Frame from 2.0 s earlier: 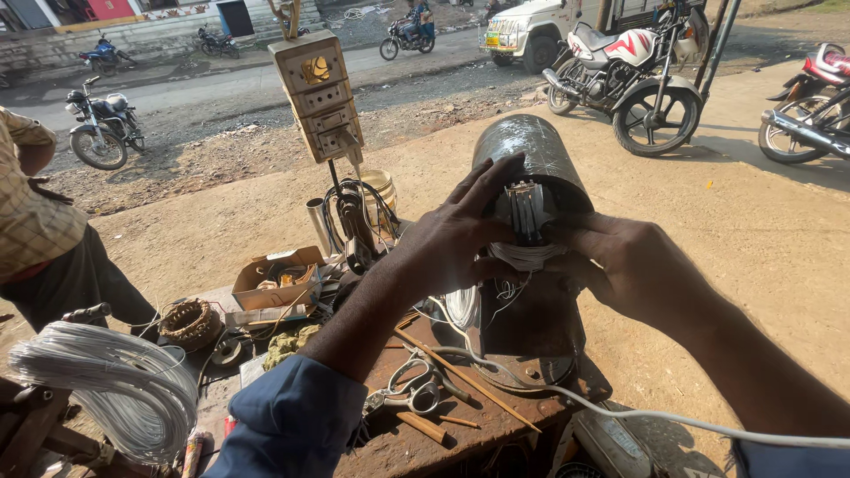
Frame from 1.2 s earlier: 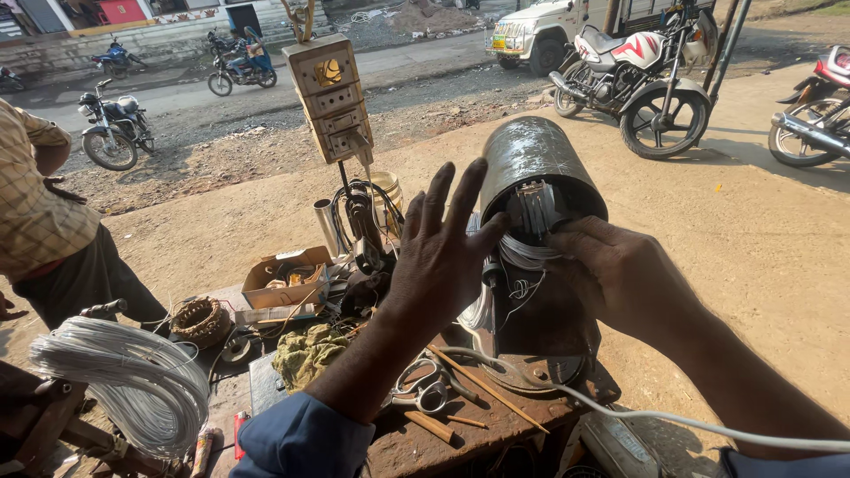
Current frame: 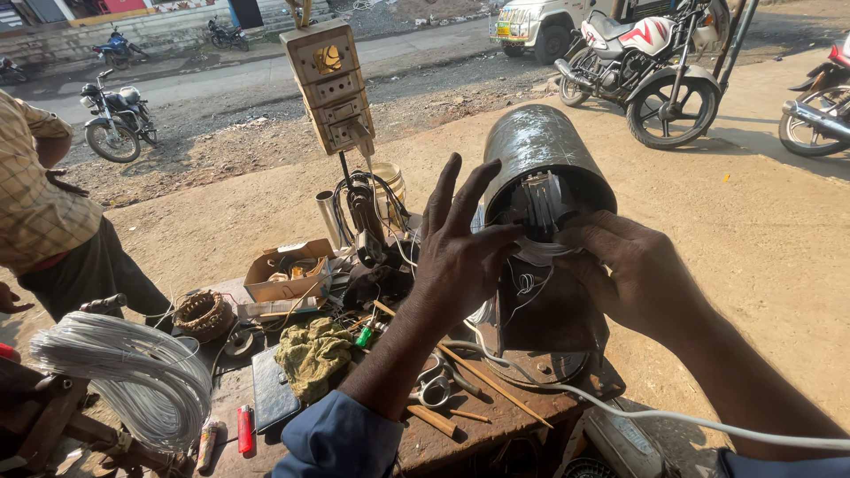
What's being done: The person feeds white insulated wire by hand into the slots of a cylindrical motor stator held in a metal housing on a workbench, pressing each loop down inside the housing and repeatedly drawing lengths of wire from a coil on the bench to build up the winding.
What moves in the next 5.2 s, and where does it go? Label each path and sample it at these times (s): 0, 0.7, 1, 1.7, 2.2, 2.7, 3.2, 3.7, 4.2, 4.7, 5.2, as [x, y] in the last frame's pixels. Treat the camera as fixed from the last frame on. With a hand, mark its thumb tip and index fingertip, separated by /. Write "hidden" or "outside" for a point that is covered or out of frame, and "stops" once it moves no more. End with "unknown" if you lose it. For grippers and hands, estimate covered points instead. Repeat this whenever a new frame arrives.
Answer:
cylindrical motor stator with white windings: [546, 174] [547, 174] [546, 173] [548, 171] [549, 170] [550, 174] [548, 200] [561, 170] [530, 178] [530, 171] [536, 166]
dark metal swivel stand: [551, 316] [551, 316] [551, 316] [551, 316] [551, 316] [551, 316] [606, 297] [578, 251] [519, 302] [510, 311] [510, 311]
small coil of white wire: [478, 292] [478, 292] [478, 292] [478, 292] [478, 292] [478, 292] [478, 292] [523, 301] [576, 290] [579, 331] [579, 331]
left hand: [514, 250]/[522, 233] [470, 252]/[471, 257] [461, 288]/[456, 275] [530, 264]/[532, 241] [547, 278]/[543, 250] [552, 268]/[544, 232] [457, 255]/[449, 219] [450, 262]/[424, 243] [561, 384]/[534, 333] [526, 293]/[537, 211] [521, 269]/[520, 239]
right hand: [565, 262]/[562, 239] [567, 260]/[564, 238] [564, 258]/[563, 240] [560, 279]/[564, 254] [578, 275]/[575, 254] [571, 303]/[589, 235] [666, 260]/[723, 227] [759, 294]/[771, 298] [661, 281]/[675, 260] [543, 282]/[538, 223] [533, 266]/[540, 227]

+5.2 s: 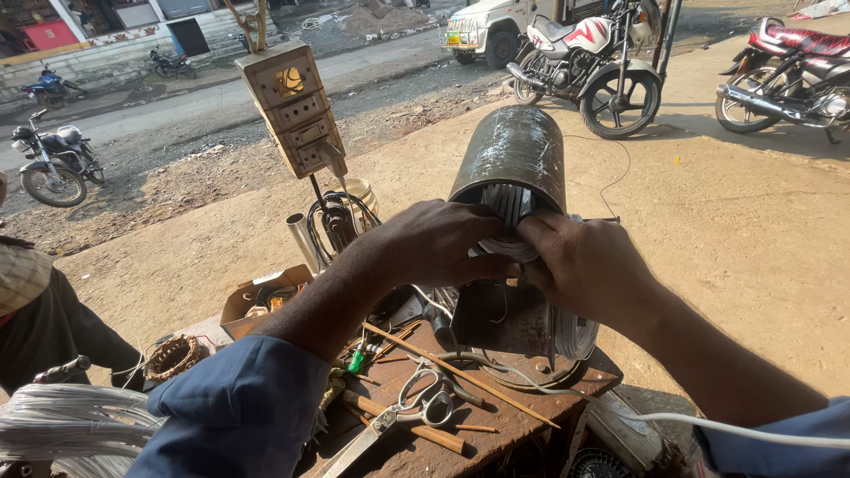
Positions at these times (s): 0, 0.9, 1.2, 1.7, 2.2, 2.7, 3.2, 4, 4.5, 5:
left hand: [511, 274]/[505, 243] [497, 284]/[487, 272] [500, 292]/[490, 271] [505, 285]/[500, 260] [482, 279]/[485, 263] [501, 282]/[492, 263] [503, 291]/[507, 266] [512, 291]/[510, 264] [504, 278]/[512, 264] [506, 289]/[507, 229]
right hand: [520, 269]/[523, 229] [527, 285]/[522, 255] [540, 295]/[530, 262] [546, 285]/[536, 254] [536, 288]/[531, 254] [532, 287]/[534, 255] [559, 284]/[551, 261] [532, 283]/[545, 255] [541, 278]/[542, 258] [548, 289]/[547, 258]

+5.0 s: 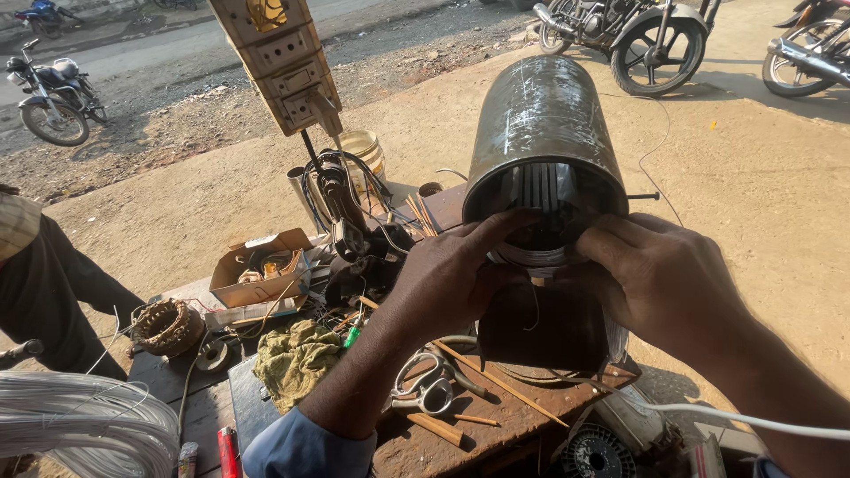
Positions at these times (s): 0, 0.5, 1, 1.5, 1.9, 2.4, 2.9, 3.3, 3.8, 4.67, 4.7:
cylindrical motor stator with white windings: [545, 149] [543, 148] [544, 148] [540, 149] [541, 152] [543, 153] [442, 212] [409, 140] [496, 135] [555, 162] [555, 162]
dark metal swivel stand: [545, 329] [545, 329] [545, 329] [545, 329] [545, 329] [545, 329] [463, 291] [451, 202] [588, 227] [595, 329] [595, 329]
small coil of white wire: [621, 341] [621, 341] [621, 341] [621, 341] [621, 341] [621, 341] [563, 323] [467, 262] [470, 281] hidden hidden
left hand: [524, 281]/[532, 211] [519, 270]/[529, 224] [505, 261]/[518, 210] [512, 246]/[455, 150] [510, 257]/[452, 165] [505, 299]/[443, 213] [415, 289]/[414, 242] [306, 145]/[286, 138] [326, 270]/[314, 240] [401, 313]/[393, 292] [409, 311]/[401, 288]
right hand: [574, 283]/[577, 248] [559, 284]/[566, 237] [555, 269]/[562, 241] [573, 248]/[639, 163] [569, 254]/[622, 172] [644, 276]/[690, 225] outside outside [654, 274]/[662, 245] [531, 453]/[507, 384] [536, 440]/[518, 387]

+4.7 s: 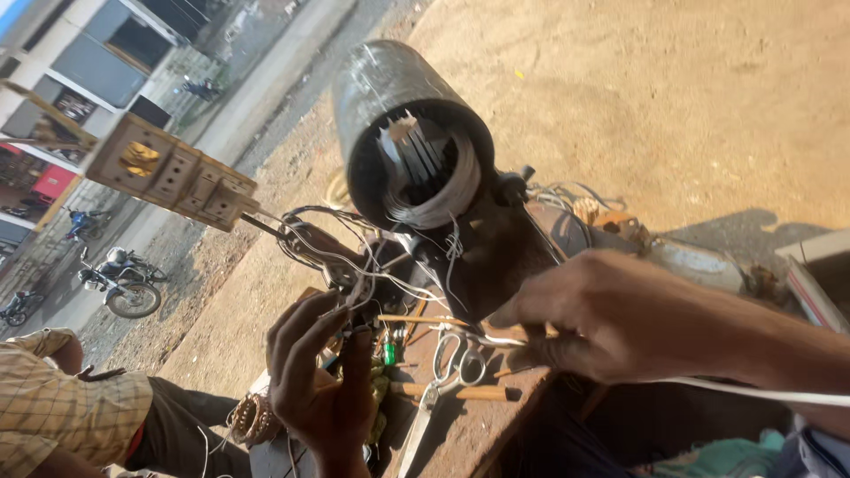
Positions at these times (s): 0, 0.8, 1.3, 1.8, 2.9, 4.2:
cylindrical motor stator with white windings: [412, 133] [418, 127] [417, 121] [417, 125] [417, 117] [429, 123]
left hand: [366, 324]/[345, 311] [470, 254]/[457, 223] [452, 235]/[448, 205] [464, 225]/[457, 205] [442, 232]/[442, 208] [359, 278]/[320, 267]
right hand: [517, 374]/[496, 334] [505, 217]/[473, 197] [484, 222]/[483, 199] [498, 207]/[482, 189] [477, 214]/[459, 191] [487, 225]/[469, 191]

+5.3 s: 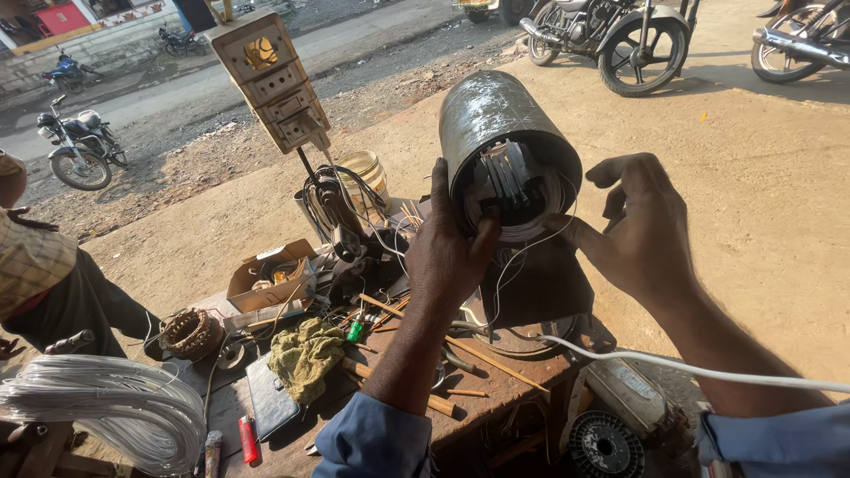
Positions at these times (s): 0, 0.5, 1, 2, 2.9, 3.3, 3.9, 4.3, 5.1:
cylindrical motor stator with white windings: [507, 151] [503, 147] [507, 151] [509, 160] [509, 160] [509, 160] [500, 137] stops
dark-handled pliers: [458, 358] [458, 358] hidden hidden [565, 381] [774, 341] [616, 168] [605, 161] [606, 168]
long thin wooden stick: [458, 344] [458, 344] [458, 344] [458, 344] [419, 365] stops
left hand: [494, 221]/[430, 161] [501, 229]/[440, 172] [519, 220]/[446, 167] [466, 360]/[466, 335] [429, 352]/[418, 345] [414, 295]/[404, 286] [563, 244]/[552, 105] [557, 250]/[547, 113] [561, 242]/[550, 110]
right hand: [552, 226]/[597, 180] [555, 226]/[547, 206] [576, 218]/[570, 201] [467, 327]/[454, 314] [590, 408]/[600, 419] [764, 383]/[758, 369] [667, 186]/[696, 183] [655, 176]/[697, 193] [659, 189]/[690, 187]

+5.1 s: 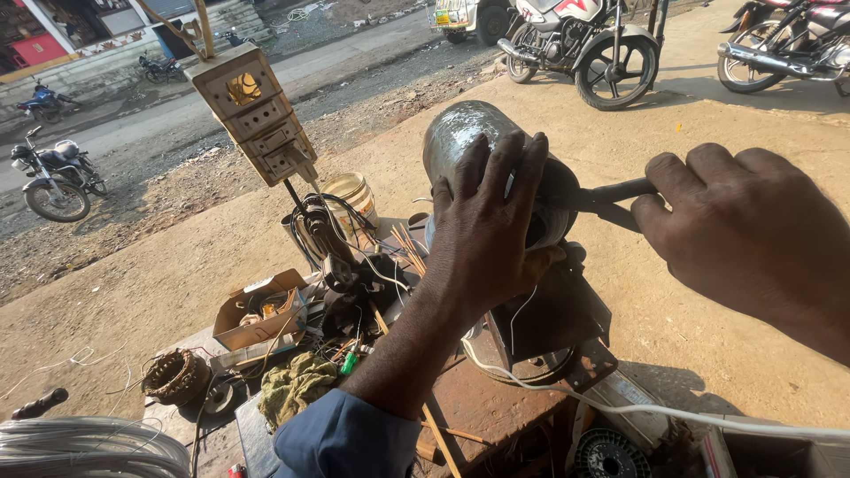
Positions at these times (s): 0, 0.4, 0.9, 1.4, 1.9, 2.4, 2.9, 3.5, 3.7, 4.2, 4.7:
cylindrical motor stator with white windings: [494, 162] [495, 165] [496, 165] [513, 178] [510, 176] [502, 174] stops
dark-handled pliers: [608, 200] [666, 248] [814, 398] [591, 440] [615, 370] [558, 218] [559, 194] [569, 194] [566, 204] [573, 235] [619, 263]
folded white insulation strip: hidden [557, 235] [635, 308] [502, 409] [461, 380] stops
folded white insulation strip: hidden hidden hidden hidden hidden hidden hidden hidden hidden [502, 239] [519, 260]
left hand: [559, 267]/[542, 138] [550, 273]/[544, 137] [578, 276]/[544, 136] [587, 274]/[545, 138] [552, 222]/[543, 133] [479, 203]/[538, 139] [478, 233]/[536, 139] [520, 273]/[537, 141] [531, 283]/[532, 147] [536, 273]/[534, 146] [524, 300]/[526, 150]
right hand: [654, 212]/[684, 208] [754, 275]/[731, 255] [782, 401]/[777, 383] outside/[610, 468] [638, 401]/[636, 379] [627, 219]/[644, 208] [597, 186]/[611, 156] [601, 182]/[613, 183] [596, 203]/[610, 202] [629, 240]/[633, 231] [686, 315]/[672, 273]

